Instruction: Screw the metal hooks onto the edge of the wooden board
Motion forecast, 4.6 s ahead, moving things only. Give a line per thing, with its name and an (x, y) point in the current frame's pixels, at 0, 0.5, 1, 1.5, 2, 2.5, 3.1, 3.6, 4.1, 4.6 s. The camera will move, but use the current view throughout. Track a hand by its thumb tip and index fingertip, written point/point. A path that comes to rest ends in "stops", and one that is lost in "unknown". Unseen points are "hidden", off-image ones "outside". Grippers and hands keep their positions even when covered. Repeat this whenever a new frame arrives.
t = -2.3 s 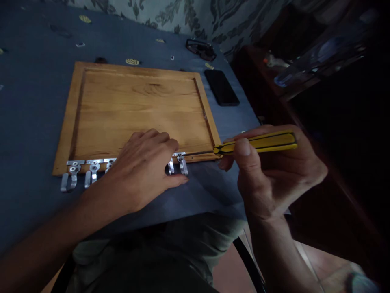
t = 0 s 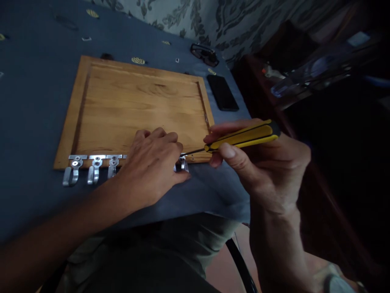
yellow and black screwdriver: (238, 139) (235, 138) (239, 141) (234, 137) (252, 141) (250, 142) (244, 139) (244, 134) (282, 124) (250, 134)
right hand: (208, 146)/(210, 135) (200, 135)/(212, 143) (227, 149)/(223, 125) (209, 133)/(221, 137) (248, 133)/(241, 133) (239, 137)/(233, 137) (225, 138)/(225, 132) (222, 139)/(219, 135) (258, 123)/(257, 118) (229, 133)/(230, 130)

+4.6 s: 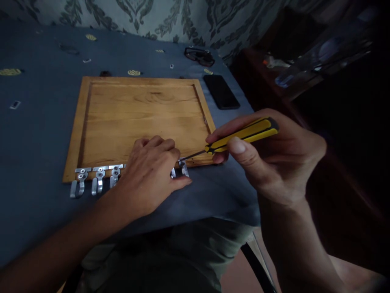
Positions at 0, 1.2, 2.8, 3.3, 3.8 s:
yellow and black screwdriver: (238, 138) (225, 142) (231, 130) (236, 132) (232, 133)
right hand: (218, 138)/(218, 136) (202, 152)/(204, 150) (199, 137)/(201, 132) (218, 132)/(213, 132) (211, 135)/(207, 131)

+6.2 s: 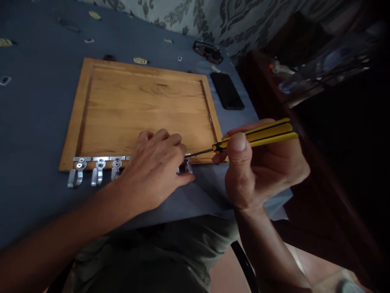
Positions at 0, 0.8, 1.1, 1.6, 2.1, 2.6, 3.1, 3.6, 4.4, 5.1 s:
yellow and black screwdriver: (250, 137) (244, 134) (244, 140) (242, 140) (244, 139) (242, 140) (237, 137) (242, 135) (245, 138) (242, 142)
right hand: (229, 136)/(223, 138) (218, 134)/(216, 135) (213, 141)/(213, 142) (207, 137)/(209, 145) (210, 133)/(210, 145) (208, 131)/(214, 148) (204, 140)/(205, 141) (210, 136)/(211, 140) (211, 138)/(217, 142) (233, 139)/(228, 136)

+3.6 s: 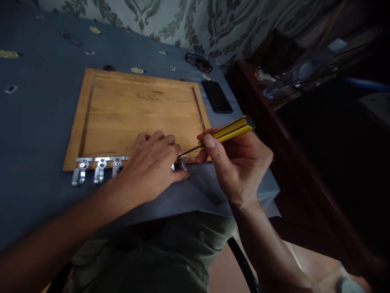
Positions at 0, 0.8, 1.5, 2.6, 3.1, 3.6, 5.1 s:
yellow and black screwdriver: (224, 133) (227, 136) (223, 138) (231, 140) (233, 138) (222, 139) (214, 141)
right hand: (198, 135)/(201, 139) (199, 136)/(206, 140) (216, 136)/(213, 134) (236, 126)/(222, 129) (242, 123)/(227, 131) (223, 130)/(215, 132) (226, 128)/(208, 143)

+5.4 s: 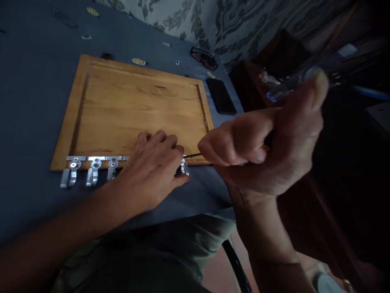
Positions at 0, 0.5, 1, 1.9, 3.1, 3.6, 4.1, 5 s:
yellow and black screwdriver: (229, 151) (227, 149) (233, 150) (241, 151) hidden (247, 153) (242, 152) (229, 145)

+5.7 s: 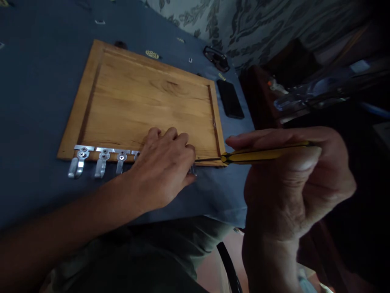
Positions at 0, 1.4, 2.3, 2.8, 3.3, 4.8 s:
yellow and black screwdriver: hidden hidden (249, 153) (285, 155) (288, 182) hidden

